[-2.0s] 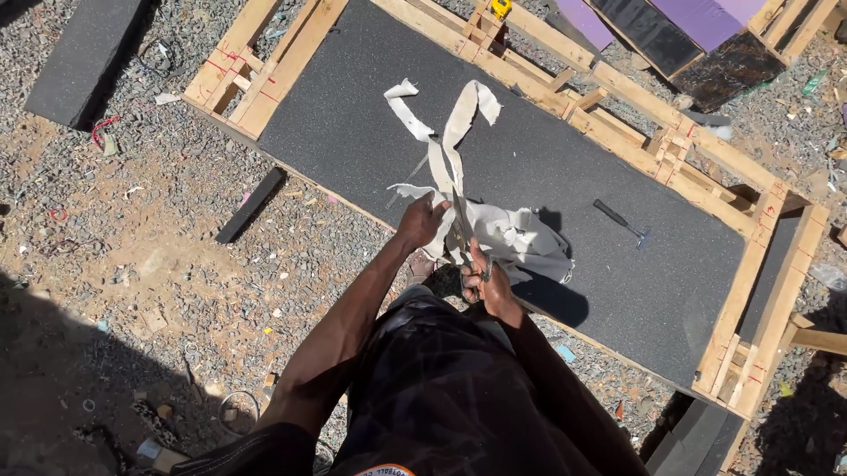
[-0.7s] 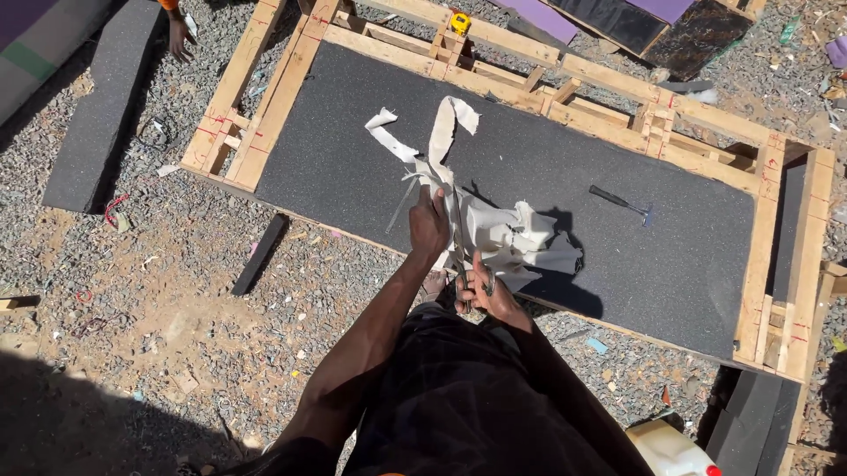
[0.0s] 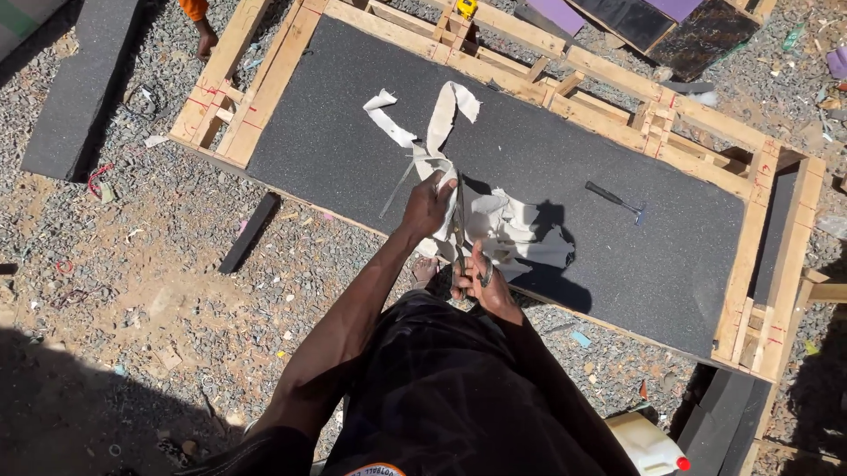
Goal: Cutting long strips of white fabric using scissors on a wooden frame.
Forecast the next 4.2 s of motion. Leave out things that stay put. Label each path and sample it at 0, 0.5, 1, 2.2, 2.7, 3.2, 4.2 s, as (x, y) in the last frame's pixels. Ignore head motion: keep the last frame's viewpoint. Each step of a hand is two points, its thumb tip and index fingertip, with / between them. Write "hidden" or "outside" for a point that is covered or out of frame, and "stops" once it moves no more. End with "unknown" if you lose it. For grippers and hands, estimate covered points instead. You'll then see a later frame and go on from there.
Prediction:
large metal scissors: (462, 235) (480, 219) (487, 213) (511, 190) (542, 182) (584, 238) (549, 322)
large white fabric sheet: (484, 225) (486, 220) (476, 215) (476, 209) (491, 206) (490, 205) (489, 221)
long white fabric strip: hidden hidden hidden hidden hidden (409, 157) (426, 195)
left hand: (452, 181)/(450, 183) (472, 187)/(470, 196) (465, 188)/(461, 191) (466, 199)/(450, 186) (487, 212)/(479, 199) (417, 66)/(416, 75) (499, 259)/(489, 248)
right hand: (481, 239)/(456, 269) (502, 223)/(467, 255) (504, 218)/(481, 250) (536, 194)/(501, 225) (575, 191)/(518, 214) (609, 248)/(569, 265) (547, 328)/(534, 350)

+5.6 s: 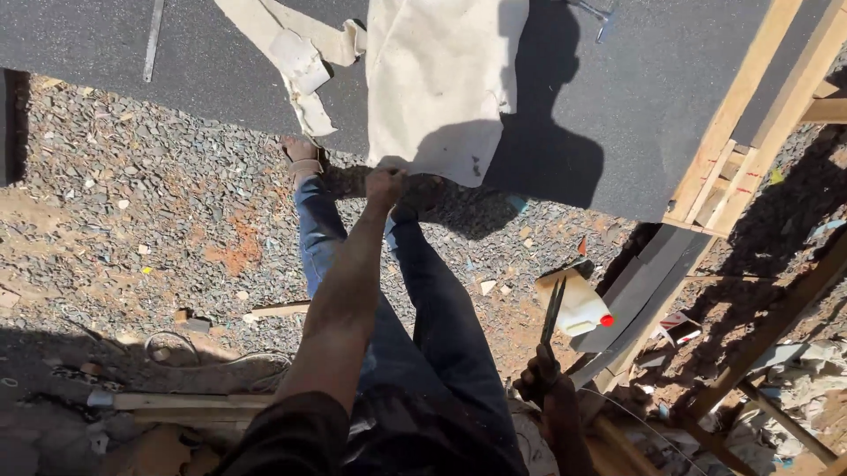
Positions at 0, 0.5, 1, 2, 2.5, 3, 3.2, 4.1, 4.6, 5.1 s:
large metal scissors: (547, 338) (537, 226) hidden hidden (532, 164) (471, 223) (412, 235) (368, 212) (363, 215) (360, 206)
large white fabric sheet: (439, 79) (436, 56) (444, 69) outside (462, 80) (465, 82) (449, 100) (433, 143) (436, 131) (440, 109)
left hand: (408, 170)/(404, 179) (390, 180)/(360, 177) (428, 217)/(429, 214) outside (369, 151)/(358, 134) (380, 162)/(384, 159) (394, 170)/(386, 162) (363, 195)/(356, 205) (363, 198)/(344, 212) (351, 203)/(335, 211)
right hand: (541, 351)/(541, 366) (489, 246)/(505, 250) (439, 220)/(441, 221) outside (496, 184)/(513, 195) (442, 245)/(442, 252) (383, 261)/(384, 275) (366, 239)/(356, 263) (363, 231)/(344, 258) (359, 222)/(347, 252)

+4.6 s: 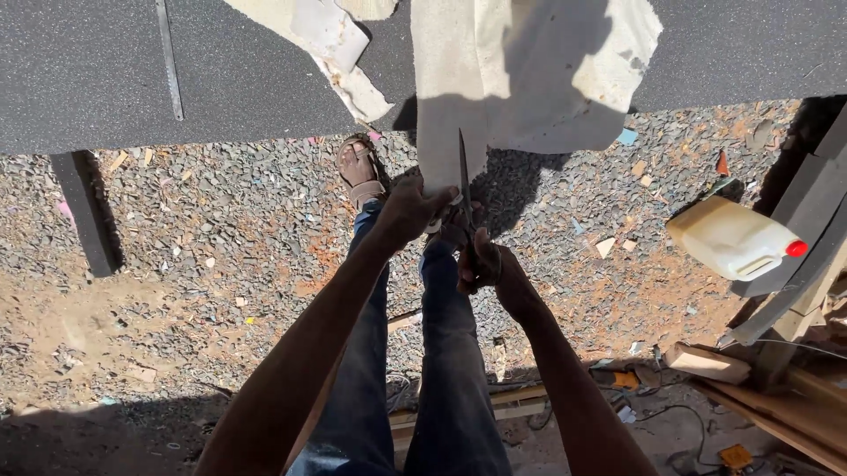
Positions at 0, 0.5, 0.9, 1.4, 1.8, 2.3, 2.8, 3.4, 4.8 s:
large metal scissors: (468, 209) (463, 198) (466, 174) (466, 143) (463, 120) (470, 102) (472, 82) (467, 67) (457, 37)
large white fabric sheet: (523, 73) (519, 35) (529, 36) (523, 30) (525, 26) (529, 14) outside outside outside
left hand: (462, 187)/(442, 213) (450, 198)/(432, 214) (445, 197)/(435, 208) (445, 199)/(434, 208) (438, 203)/(429, 214) (439, 212)/(429, 225) (431, 218)/(424, 227) (423, 220)/(414, 227) (421, 217)/(402, 221)
right hand: (477, 230)/(459, 269) (469, 218)/(462, 261) (475, 193)/(464, 236) (477, 162)/(473, 209) (473, 143)/(467, 192) (475, 124)/(475, 171) (476, 104)/(474, 155) (473, 91)/(465, 142) (465, 68)/(463, 115)

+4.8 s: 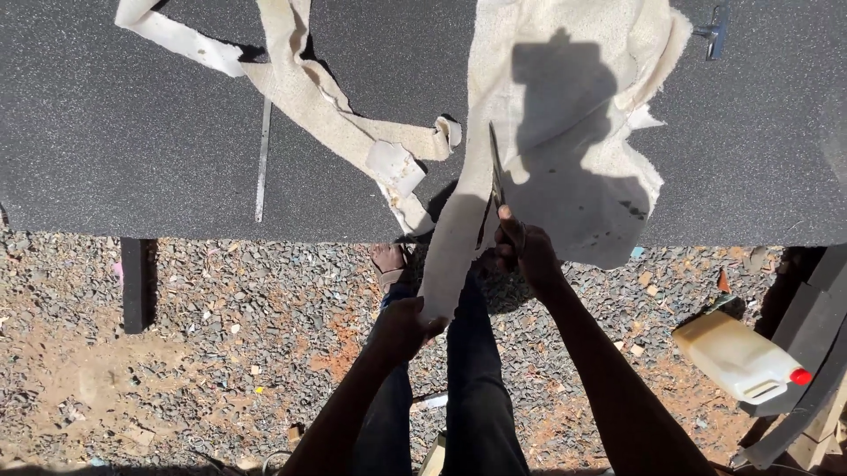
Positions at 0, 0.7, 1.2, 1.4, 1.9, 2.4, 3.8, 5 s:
large metal scissors: (499, 188) (509, 191) (494, 183) (488, 178) (487, 162) (500, 138) (490, 90) (486, 74)
large white fabric sheet: (566, 126) (574, 127) (562, 123) (559, 126) (553, 118) (556, 121) (568, 118) (554, 111)
left hand: (452, 328)/(433, 327) (479, 140)/(476, 163) (494, 146)/(479, 156) (486, 159)/(478, 163) (489, 154)/(481, 161) (498, 157)/(487, 167) (483, 165)/(451, 153) (467, 191)/(455, 191)
right hand: (503, 212)/(498, 246) (522, 214)/(510, 248) (503, 203)/(483, 239) (500, 199)/(484, 239) (500, 177)/(485, 215) (513, 152)/(498, 193) (494, 91)/(497, 136) (478, 60)/(490, 99)

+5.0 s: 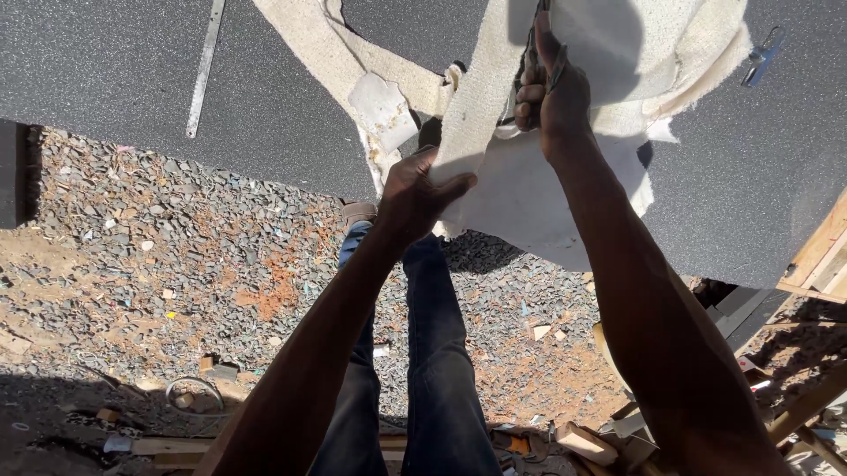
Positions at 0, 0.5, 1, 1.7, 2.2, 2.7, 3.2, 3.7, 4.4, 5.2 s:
large metal scissors: (540, 40) (537, 50) (542, 57) (547, 54) (551, 47) (564, 112) (536, 127) (499, 114) (474, 114) (461, 66)
large white fabric sheet: (602, 112) (601, 110) (606, 124) (612, 130) (617, 121) (606, 109) (601, 121) (592, 108) (579, 110) (595, 126)
left hand: (476, 180)/(456, 171) (474, 217)/(461, 206) (470, 253)/(458, 244) (461, 285)/(451, 277) (450, 303)/(439, 290) (514, 72)/(479, 46) (500, 32)/(476, 54) (459, 25)/(426, 52) (432, 79)/(367, 100) (354, 127)/(338, 145)
right hand: (538, 19)/(531, 72) (538, 46)/(526, 101) (553, 45)/(529, 102) (539, 47)/(545, 101) (544, 50)/(540, 84) (588, 140)/(556, 182) (550, 177)/(539, 210) (510, 153)/(508, 190) (486, 140)/(500, 171) (501, 54)/(460, 98)

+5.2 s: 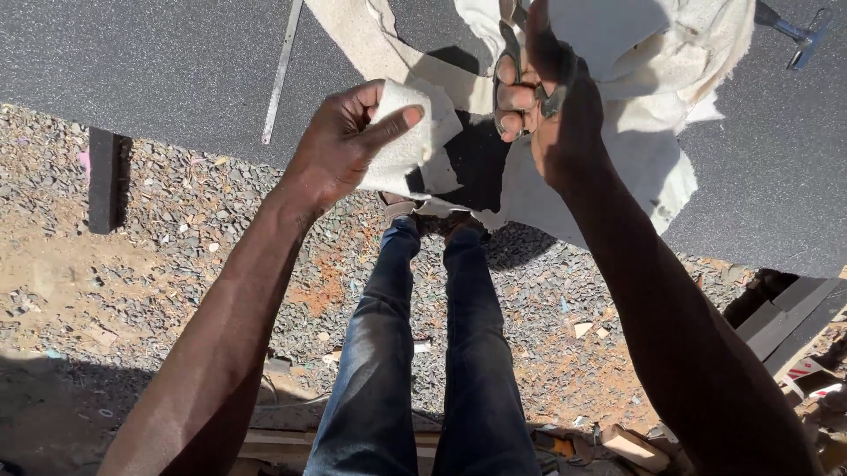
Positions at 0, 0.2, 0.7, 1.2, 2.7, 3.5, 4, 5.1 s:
large metal scissors: (519, 53) (583, 66) (581, 276) (669, 228) (674, 278) (527, 345) (533, 298) (528, 293)
large white fabric sheet: (622, 99) (622, 99) (622, 99) (603, 159) (619, 135) (585, 181) (621, 163) (603, 150)
long white fabric strip: (404, 139) (371, 111) (305, 56) (332, 104) stops
right hand: (557, 38)/(515, 82) (633, 68)/(564, 134) (570, 288)/(551, 310) (614, 244)/(633, 253) (642, 308)/(650, 323) (526, 365)/(498, 391) (542, 319)/(522, 344) (532, 310)/(511, 345)

